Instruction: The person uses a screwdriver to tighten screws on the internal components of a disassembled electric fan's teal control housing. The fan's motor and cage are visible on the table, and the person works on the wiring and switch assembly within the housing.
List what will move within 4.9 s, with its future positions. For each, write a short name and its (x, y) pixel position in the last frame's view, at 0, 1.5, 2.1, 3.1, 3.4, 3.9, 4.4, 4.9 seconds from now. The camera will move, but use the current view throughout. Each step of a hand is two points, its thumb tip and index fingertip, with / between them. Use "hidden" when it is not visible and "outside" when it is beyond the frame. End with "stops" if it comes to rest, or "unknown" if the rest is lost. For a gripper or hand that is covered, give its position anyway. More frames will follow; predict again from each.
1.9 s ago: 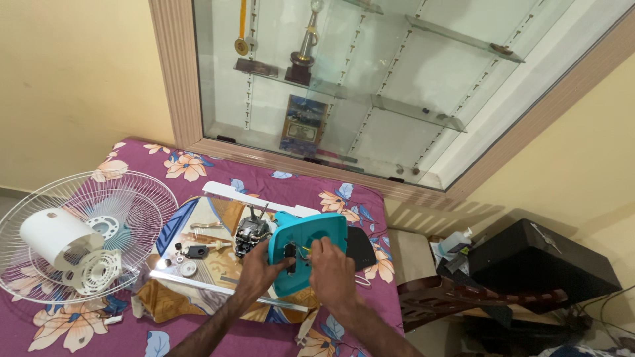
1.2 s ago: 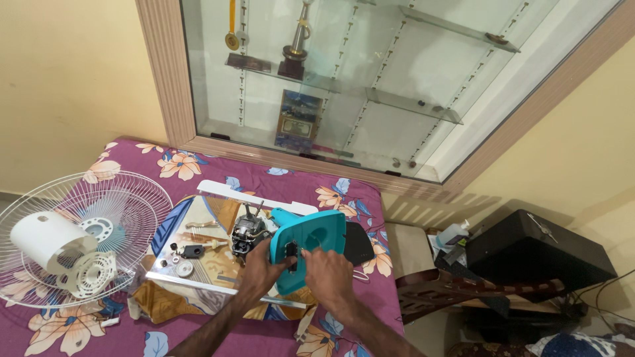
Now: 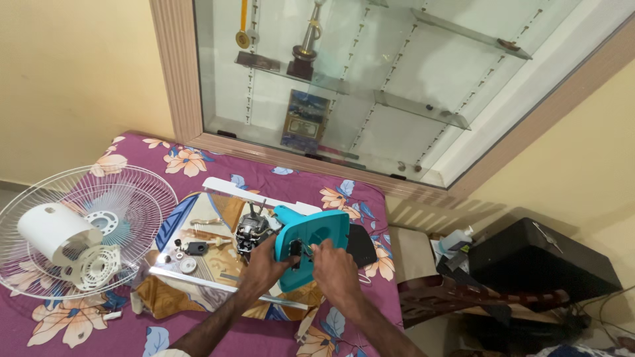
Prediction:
yellow-handled screwdriver: (308, 249) (276, 288) (254, 303) (235, 265) stops
small metal screw: hidden hidden hidden hidden hidden hidden (249, 282) (280, 293)
left hand: (299, 259)/(291, 239) (238, 284)/(233, 275) (227, 278)/(232, 273) (213, 277)/(219, 270) (213, 285)/(225, 271) (235, 285)/(234, 276) (253, 283)/(248, 278) (274, 296)/(270, 291)
right hand: (314, 245)/(323, 255) (281, 297)/(284, 300) (258, 317)/(262, 308) (246, 290)/(244, 270) (246, 294)/(239, 273) (240, 292)/(240, 271) (257, 288)/(252, 276) (285, 298)/(283, 290)

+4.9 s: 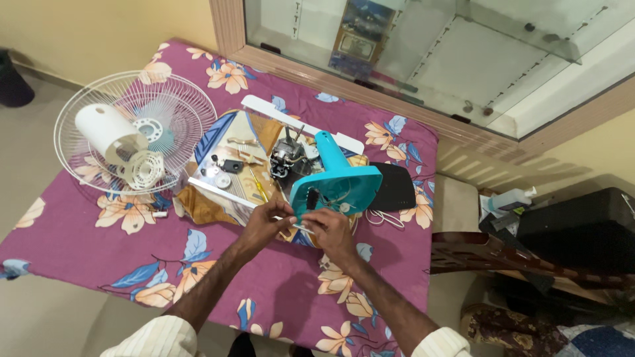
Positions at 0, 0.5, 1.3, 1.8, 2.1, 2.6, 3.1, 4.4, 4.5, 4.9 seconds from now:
teal fan base housing: (335, 193) (335, 193) (338, 198) (348, 189) (349, 180) stops
small metal screw: (300, 218) (333, 206) (328, 217) (334, 209) (331, 204) (326, 205) (323, 204) hidden hidden hidden
left hand: (294, 219)/(292, 214) (282, 206)/(274, 201) (315, 212)/(300, 197) (324, 207)/(317, 192) (325, 201)/(320, 188) (321, 198)/(314, 186) stops
right hand: (304, 223)/(302, 215) (338, 215)/(336, 207) (332, 224)/(329, 217) (335, 213)/(335, 206) (335, 211)/(335, 204) (333, 212)/(330, 204) (328, 211)/(327, 205) (330, 207)/(329, 215) (329, 203)/(330, 216) (324, 210)/(329, 210)

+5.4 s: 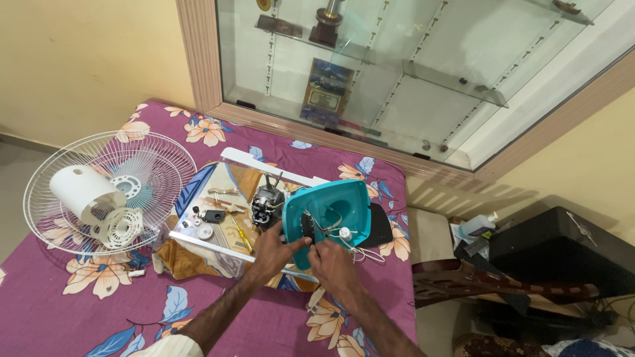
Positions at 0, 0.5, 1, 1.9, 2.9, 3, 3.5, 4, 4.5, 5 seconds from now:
yellow-handled screwdriver: (241, 233) (241, 233) (241, 233) (241, 233) (262, 275) (264, 280) (341, 284) (350, 273) (340, 267) (338, 263)
right hand: (312, 248)/(316, 254) (312, 251)/(318, 249) (310, 255)/(316, 251) (287, 286)/(293, 285) (269, 281)/(269, 272) (269, 292)/(270, 274) (354, 287)/(341, 288) (342, 274)/(343, 262) (334, 266)/(337, 258) (332, 260)/(332, 257)

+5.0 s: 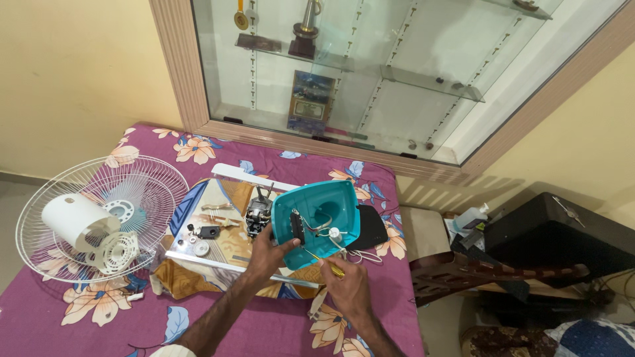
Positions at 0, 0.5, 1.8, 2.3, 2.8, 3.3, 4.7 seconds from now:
yellow-handled screwdriver: (328, 264) (327, 261) (313, 255) stops
right hand: (322, 261)/(323, 258) (322, 257)/(323, 258) (312, 257)/(323, 259) (314, 263)/(323, 260) stops

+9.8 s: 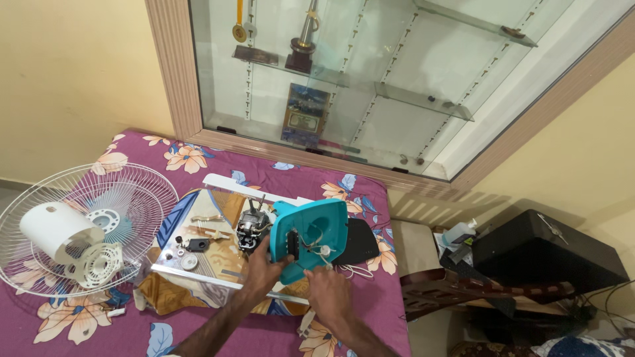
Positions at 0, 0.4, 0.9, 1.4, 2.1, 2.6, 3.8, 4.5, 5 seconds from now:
right hand: (306, 274)/(317, 284) (317, 271)/(316, 283) (308, 281)/(316, 281) (312, 272)/(312, 287) (308, 284)/(314, 279) (305, 273)/(314, 288) (309, 275)/(314, 272) (308, 274)/(314, 281) (309, 272)/(314, 281)

